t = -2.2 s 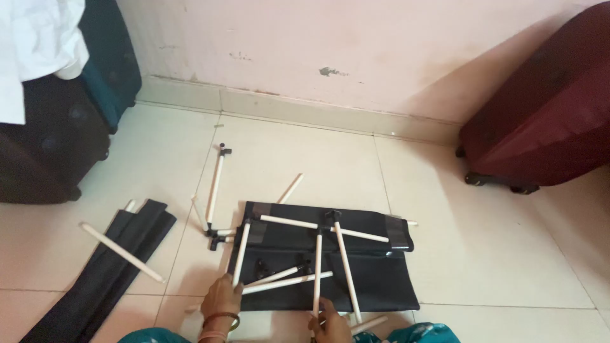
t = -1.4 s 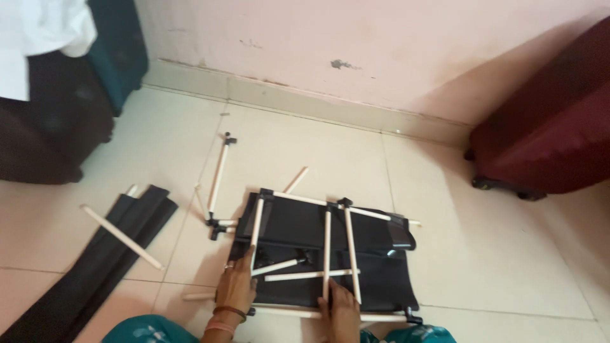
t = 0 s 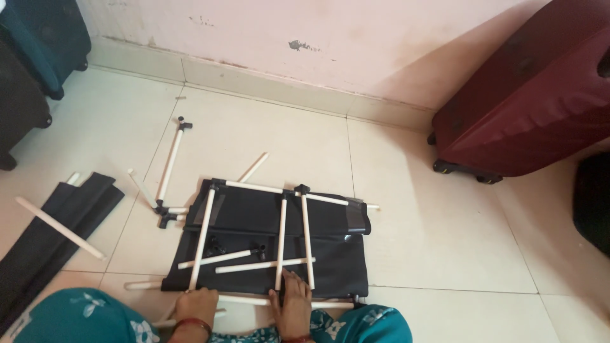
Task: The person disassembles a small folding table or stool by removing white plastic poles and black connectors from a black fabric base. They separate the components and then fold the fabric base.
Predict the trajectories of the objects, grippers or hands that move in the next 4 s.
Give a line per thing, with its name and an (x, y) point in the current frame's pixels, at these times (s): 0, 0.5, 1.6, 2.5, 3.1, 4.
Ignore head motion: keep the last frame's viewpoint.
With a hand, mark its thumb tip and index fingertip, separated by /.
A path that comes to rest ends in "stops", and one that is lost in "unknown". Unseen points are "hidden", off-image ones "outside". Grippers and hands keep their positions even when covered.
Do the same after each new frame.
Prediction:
short white plastic pole: (191, 319) (236, 275) (244, 266) (274, 261) (257, 285) (256, 288)
black plastic connector: hidden hidden (270, 305) (241, 281) (231, 273) (228, 282)
left hand: (207, 300)/(208, 304) (237, 279)/(238, 271) (246, 271)/(250, 259) (233, 272)/(250, 272) (228, 258)/(237, 259) (227, 265)/(234, 271)
right hand: (273, 290)/(286, 270) (271, 284)/(283, 262) (272, 305)/(272, 299) (279, 284)/(289, 264) (271, 294)/(270, 284) (278, 292)/(269, 279)

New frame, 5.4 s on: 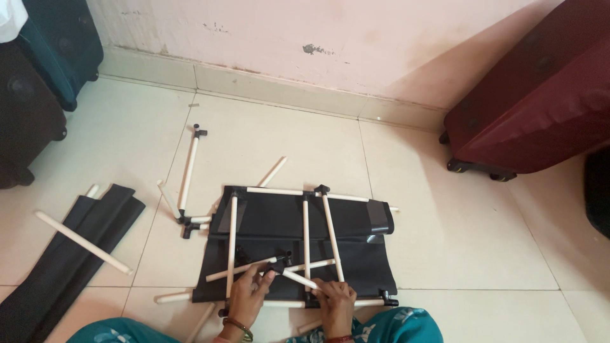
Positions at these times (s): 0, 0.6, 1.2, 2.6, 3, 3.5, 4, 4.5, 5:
short white plastic pole: (303, 281) (296, 285) (401, 235) (402, 266) stops
long white plastic pole: (189, 173) (189, 173) (189, 173) (189, 173) (198, 176) (205, 176) (192, 151) (50, 149) (201, 239)
short white plastic pole: (169, 200) (169, 200) (169, 200) (169, 200) (187, 205) (196, 205) (187, 226) (46, 247) (114, 260)
black plastic connector: (199, 131) (199, 131) (199, 131) (199, 131) (205, 132) (212, 132) (200, 87) (195, 146) (190, 201)
black plastic connector: (183, 218) (183, 218) (183, 218) (183, 218) (194, 223) (201, 224) (187, 208) (73, 225) (177, 257)
black plastic connector: (275, 268) (264, 282) (249, 273) hidden hidden hidden hidden hidden hidden
left hand: (273, 273)/(267, 262) (259, 267)/(257, 279) (249, 264)/(251, 273) (214, 235)/(209, 227) (196, 225)/(183, 212) (208, 227)/(191, 209) (185, 228)/(187, 213) (160, 225)/(149, 216) (216, 259)/(220, 248)
right hand: (315, 290)/(315, 281) (317, 294)/(312, 282) (408, 273)/(404, 257) (305, 285)/(306, 271) (300, 285)/(294, 281) (299, 283)/(296, 278) (293, 298)/(291, 297) (295, 295)/(297, 293) (306, 294)/(312, 275)

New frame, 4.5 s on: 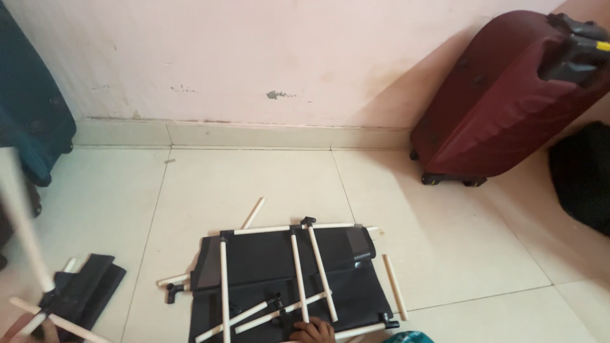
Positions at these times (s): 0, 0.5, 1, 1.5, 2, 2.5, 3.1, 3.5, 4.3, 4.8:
long white plastic pole: (24, 229) (183, 294) (278, 273) (264, 303) (273, 299) (273, 317) (273, 314) (277, 313) (276, 310) (277, 298)
short white plastic pole: (19, 329) (91, 331) (147, 333) (193, 335) (197, 332) outside (183, 321) (192, 293) stops
black plastic connector: (168, 203) (168, 257) (317, 225) (324, 318) (331, 313) (327, 321) (334, 302) (335, 295) (347, 295) (328, 299)
black plastic connector: (49, 301) (158, 316) (235, 327) (211, 291) (215, 286) (212, 311) (211, 327) (213, 333) (210, 338) (218, 335)
left hand: (139, 286)/(128, 279) (200, 312)/(204, 300) (269, 337)/(268, 328) (209, 314)/(215, 304) (223, 317)/(212, 294) (217, 312)/(215, 305) (211, 310)/(214, 322) (216, 309)/(219, 332) (212, 312)/(217, 339) (225, 311)/(226, 327)
right hand: (289, 337)/(291, 334) (299, 333)/(304, 313) (338, 304)/(320, 297) (344, 295)/(347, 288) (330, 316)/(325, 308) (334, 317)/(328, 314) (339, 311)/(337, 308) (346, 297)/(341, 290) (347, 306)/(348, 308) (344, 303)/(347, 289)

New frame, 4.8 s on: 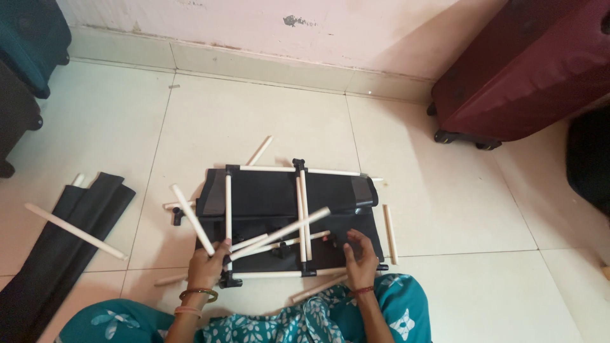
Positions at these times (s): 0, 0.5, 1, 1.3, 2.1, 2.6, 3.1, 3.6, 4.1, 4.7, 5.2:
long white plastic pole: (280, 233) (292, 249) (284, 258) (285, 258) (309, 227) (298, 227) (323, 215) stops
short white plastic pole: (193, 220) (223, 205) (233, 204) (244, 198) (229, 193) (243, 222) (290, 261) (287, 263) (282, 276) (285, 270) (332, 229)
black plastic connector: (222, 260) (230, 251) (231, 249) (235, 243) (215, 234) (208, 235) (250, 253) (252, 256) (257, 262) (252, 269) (243, 256)
left hand: (229, 240)/(230, 254) (239, 241)/(243, 243) (237, 242)/(233, 225) (238, 247)/(241, 230) (209, 234)/(219, 230) (214, 235)/(215, 231) (245, 244)/(255, 249) (257, 251)/(254, 258) (263, 258)/(263, 255) (250, 250)/(249, 271) (241, 241)/(244, 250)
right hand: (347, 245)/(351, 232) (348, 242)/(347, 241) (321, 262)/(320, 259) (318, 268)/(316, 260) (339, 250)/(341, 239) (325, 253)/(329, 239) (327, 255)/(314, 255) (315, 265)/(309, 261) (298, 285)/(287, 286) (311, 269)/(303, 261) (335, 250)/(343, 234)

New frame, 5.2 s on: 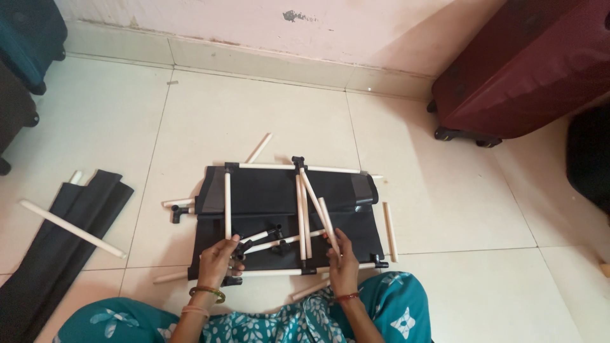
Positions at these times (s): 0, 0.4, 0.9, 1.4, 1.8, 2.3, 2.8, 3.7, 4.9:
long white plastic pole: (317, 209) (320, 212) (315, 211) (275, 232) (260, 246) (257, 240) (250, 244) (382, 210) (380, 216)
short white plastic pole: (329, 227) (296, 247) (296, 247) (296, 247) (292, 249) (273, 253) (287, 237) (393, 231) (261, 244)
black plastic connector: (239, 252) (245, 250) (245, 251) (245, 254) (252, 260) (252, 264) (250, 266) (240, 252) (260, 265)
left hand: (237, 238)/(240, 247) (251, 249)/(250, 245) (253, 252)/(253, 247) (256, 253)/(255, 249) (259, 262)/(260, 256) (259, 267)/(260, 259) (260, 268)/(262, 263) (250, 251)/(251, 247) (273, 281)/(272, 250)
right hand: (332, 247)/(339, 230) (332, 250)/(340, 229) (330, 245)/(332, 233) (305, 262)/(301, 247) (289, 276)/(294, 251) (283, 281)/(286, 261) (291, 266)/(297, 263) (394, 241)/(399, 242) (277, 294)/(277, 265)

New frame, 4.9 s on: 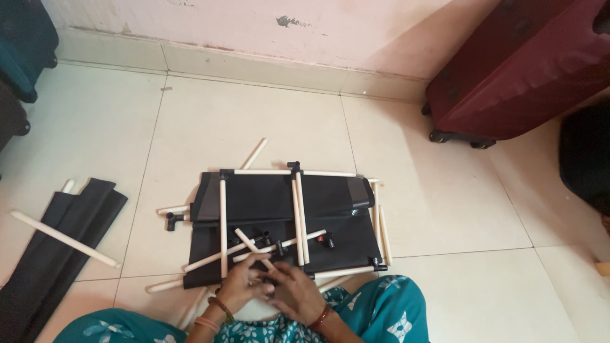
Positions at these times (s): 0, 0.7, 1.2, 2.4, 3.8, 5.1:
short white plastic pole: (255, 251) (241, 261) stops
black plastic connector: (328, 240) (328, 240) (328, 240) (392, 222) (393, 242) (393, 242)
black plastic connector: (280, 251) (274, 249) (266, 244) (396, 227) (404, 258) (404, 258)
left hand: (271, 287)/(270, 256) (227, 262)/(235, 238) (229, 260)/(230, 242) (226, 261)/(227, 254) (249, 258)/(250, 248) (239, 268)/(242, 249)
right hand: (275, 300)/(274, 271) (276, 255)/(272, 245) (268, 241)/(263, 235) (386, 226)/(396, 219) (354, 230)/(357, 220) (273, 258)/(266, 253)

